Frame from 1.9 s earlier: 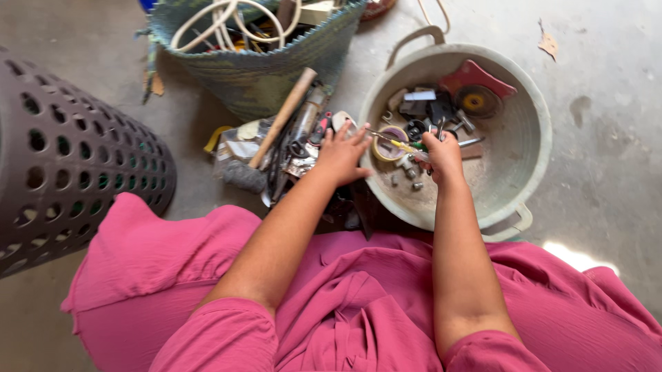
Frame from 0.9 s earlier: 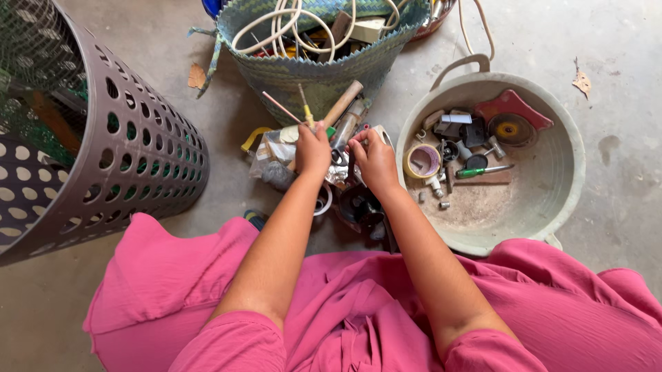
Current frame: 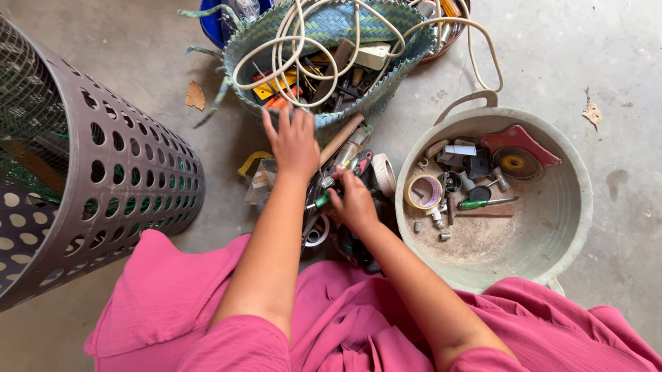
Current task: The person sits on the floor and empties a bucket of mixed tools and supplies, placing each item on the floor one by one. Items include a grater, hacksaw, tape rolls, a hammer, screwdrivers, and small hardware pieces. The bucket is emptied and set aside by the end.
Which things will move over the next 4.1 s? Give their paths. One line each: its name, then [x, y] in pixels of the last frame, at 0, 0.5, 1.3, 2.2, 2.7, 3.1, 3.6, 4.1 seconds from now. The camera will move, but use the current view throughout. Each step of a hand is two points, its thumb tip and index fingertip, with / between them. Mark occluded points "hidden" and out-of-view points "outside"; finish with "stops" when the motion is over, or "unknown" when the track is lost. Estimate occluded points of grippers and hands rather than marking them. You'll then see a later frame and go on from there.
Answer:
green-handled screwdriver: [482, 204] [482, 204] [482, 204] [482, 204] [482, 204] [480, 201] [477, 198] [444, 187]
flat rusty metal bar: [484, 211] [484, 211] [484, 211] [484, 211] [484, 211] [502, 225] [468, 200] [430, 184]
left hand: [312, 137]/[311, 115] [317, 161]/[321, 142] [305, 168]/[302, 153] [418, 216]/[416, 170] [413, 220]/[408, 178] stops
right hand: [331, 191]/[338, 172] [338, 199]/[335, 171] [334, 219]/[334, 204] [432, 243]/[437, 232] [472, 215]/[470, 190] [467, 216]/[466, 207] [463, 201]/[470, 198] [423, 196]/[446, 183]

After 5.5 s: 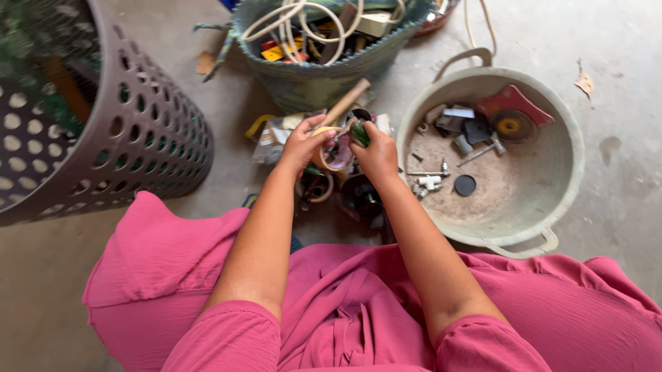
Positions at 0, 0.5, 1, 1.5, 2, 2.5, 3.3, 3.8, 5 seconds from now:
grey-green plastic tub with handles: [489, 157] [489, 157] [489, 157] [489, 157] [490, 155] [478, 178] [485, 173] stops
green-handled screwdriver: [359, 133] [350, 125] [368, 132] [386, 139] hidden hidden hidden hidden hidden
flat rusty metal bar: [344, 148] [339, 165] [347, 158] [348, 155] [349, 151] stops
yellowish tape roll: [333, 150] [316, 145] [313, 148] stops
black cylindrical cup fitting: [360, 117] [390, 128] [455, 39] stops
worn red plastic scraper plate: [516, 105] [516, 105] [516, 105] [516, 105] [516, 105] [516, 105] [469, 112] [463, 138] [328, 93]
grinding disc with yellow centre: [512, 125] [512, 125] [512, 125] [512, 125] [512, 125] [512, 125] [472, 120] hidden [322, 110]
left hand: [331, 131]/[326, 116] [308, 136]/[307, 125] [319, 132]/[305, 114] [379, 151]/[385, 128] [395, 152]/[396, 130] [403, 135]/[397, 117] [402, 153]/[404, 101] [400, 151]/[401, 99] [316, 105]/[303, 95]
right hand: [348, 141]/[360, 126] [347, 138]/[354, 126] [361, 144]/[360, 130] [425, 150]/[425, 143] [420, 220]/[407, 187] [423, 220]/[422, 214] [470, 134]/[483, 100] [484, 148]/[481, 145] [393, 118]/[392, 113]

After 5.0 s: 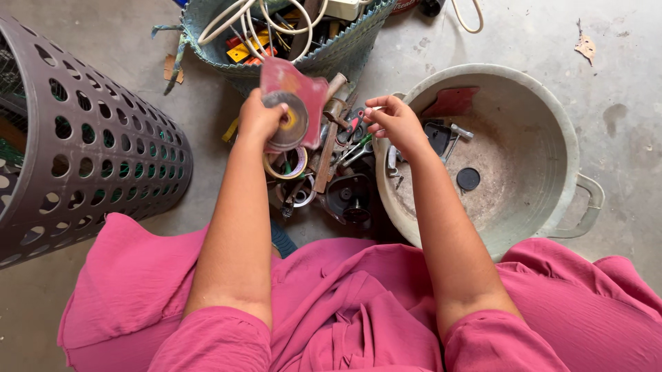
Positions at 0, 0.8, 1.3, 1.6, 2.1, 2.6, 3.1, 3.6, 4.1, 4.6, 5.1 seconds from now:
worn red plastic scraper plate: [293, 95] [299, 106] [293, 116] stops
grinding disc with yellow centre: [284, 119] [329, 132] [368, 121] [368, 121] hidden hidden hidden hidden hidden hidden hidden
pale blue-grey plastic piece: [446, 130] [446, 130] [446, 130] [447, 124] [431, 117] [431, 123] [423, 129] [423, 128] [431, 120] [337, 142] [314, 167]
black square plastic cover: [435, 137] [435, 137] [435, 137] [456, 124] [449, 110] [446, 111] [443, 112] [449, 114] [438, 111] [341, 133] [305, 170]
small silver metal tube: hidden hidden hidden hidden [410, 127] [410, 127] [410, 127] [410, 124] [426, 98] [326, 125] hidden
left hand: [285, 106]/[270, 96] [306, 101]/[267, 63] [384, 149]/[389, 105] [384, 156]/[390, 108] [385, 157]/[390, 107] [385, 160]/[389, 108] [385, 161]/[390, 109] [384, 162]/[389, 110] [380, 139]/[377, 101] [284, 122]/[268, 106] [313, 177]/[312, 146]
right hand: [368, 112]/[368, 106] [452, 115]/[453, 110] [420, 158]/[443, 139] [398, 139]/[433, 126] [398, 143]/[414, 122] [406, 146]/[423, 124] [400, 149]/[424, 124] [402, 147]/[428, 123] [410, 107]/[434, 96] [324, 131]/[344, 111] [322, 157]/[340, 122]

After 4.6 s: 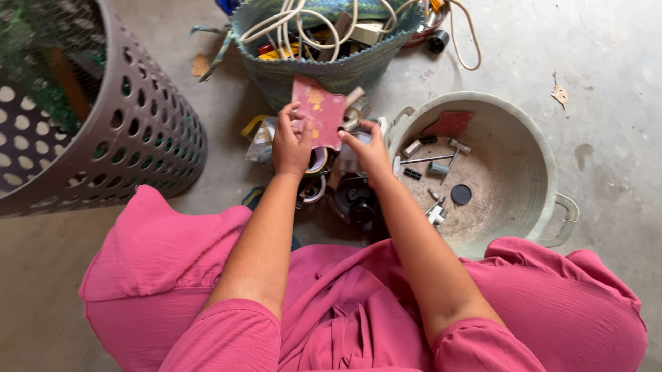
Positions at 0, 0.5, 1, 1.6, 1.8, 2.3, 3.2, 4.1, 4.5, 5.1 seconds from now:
pale blue-grey plastic piece: [359, 139] [338, 157] [340, 169] [353, 202] stops
black square plastic cover: [362, 134] [327, 161] [346, 166] [374, 162] hidden hidden hidden hidden hidden hidden
small silver metal tube: [351, 125] hidden hidden [432, 93] [432, 93] [432, 93] hidden hidden hidden hidden
white plastic valve fitting: [435, 215] [435, 215] [435, 215] [432, 215] [431, 215] [429, 215] [404, 219] [429, 200] [416, 198] [436, 130]
spark plug: [434, 194] [434, 194] [434, 194] [434, 194] [434, 194] [434, 194] [433, 197] [425, 195] [415, 194] [423, 126]
left hand: [310, 121]/[298, 105] [329, 172]/[333, 144] [325, 171]/[338, 156] [356, 168]/[372, 158] [372, 170]/[388, 163] [395, 196]/[396, 157] [386, 224]/[393, 166] [386, 225]/[393, 169] [387, 221]/[391, 170] [402, 135]/[397, 123]
right hand: [342, 135]/[359, 122] [335, 158]/[353, 133] [342, 177]/[357, 142] [408, 166]/[411, 152] [437, 194]/[439, 188] [424, 217]/[452, 215] [404, 214]/[422, 212] [423, 203]/[441, 196] [413, 203]/[426, 189] [419, 136]/[439, 123]

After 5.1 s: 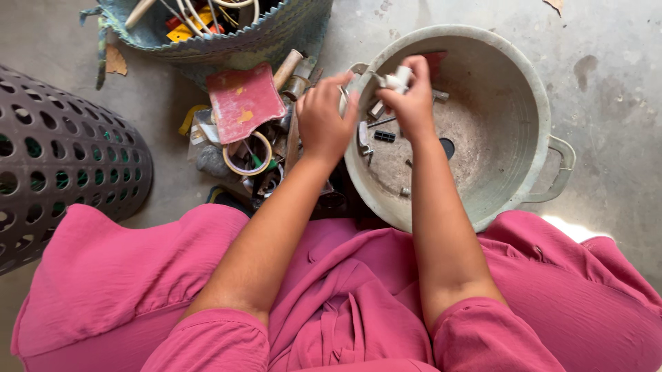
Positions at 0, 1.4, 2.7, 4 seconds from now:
white plastic valve fitting: [398, 80] hidden [295, 159] [295, 159]
spark plug: [381, 80] hidden [262, 127] [262, 127]
short grey metal cylinder: [415, 129] [415, 129] [415, 129] [407, 145]
left hand: [356, 97]/[348, 83] [281, 100]/[276, 83] [373, 151]/[375, 143] [378, 152]/[380, 149]
right hand: [381, 91]/[401, 70] [295, 132]/[292, 124] [416, 172]/[414, 168] [407, 151]/[415, 144]

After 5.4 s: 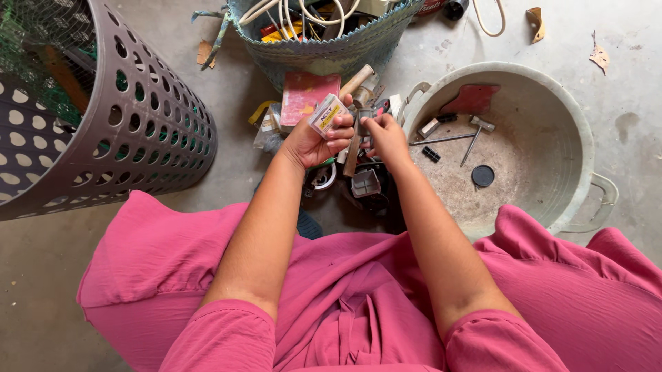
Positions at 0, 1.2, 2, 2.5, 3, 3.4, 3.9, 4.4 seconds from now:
small clear box with label: [328, 116] [320, 113] [328, 156] stops
round black cap: [482, 176] [482, 176] [476, 181] [473, 185] [467, 168] [462, 166] hidden hidden
T-shaped metal socket wrench: [479, 130] [479, 130] [479, 130] [479, 130] [478, 140] [468, 139] [449, 140] [438, 144]
black ribbed plastic block: [430, 154] [430, 154] [430, 154] [430, 154] [430, 154] [430, 154] [433, 163] [437, 165]
thin dark metal rod: [443, 139] [443, 139] [443, 139] [443, 139] [443, 139] [443, 139] [443, 139] [444, 161]
left hand: [335, 105]/[349, 100] [329, 115]/[324, 106] [415, 170]/[425, 166] [402, 189]/[402, 185] [403, 195]/[405, 192] [403, 196]/[403, 191] [402, 195]/[400, 191] [402, 194]/[397, 191]
right hand: [365, 119]/[369, 126] [365, 140]/[362, 131] [456, 195]/[467, 186] [461, 192]/[484, 178] [455, 164]/[468, 165] [454, 163]/[456, 163] [426, 170]/[444, 151] [429, 176]/[440, 163]

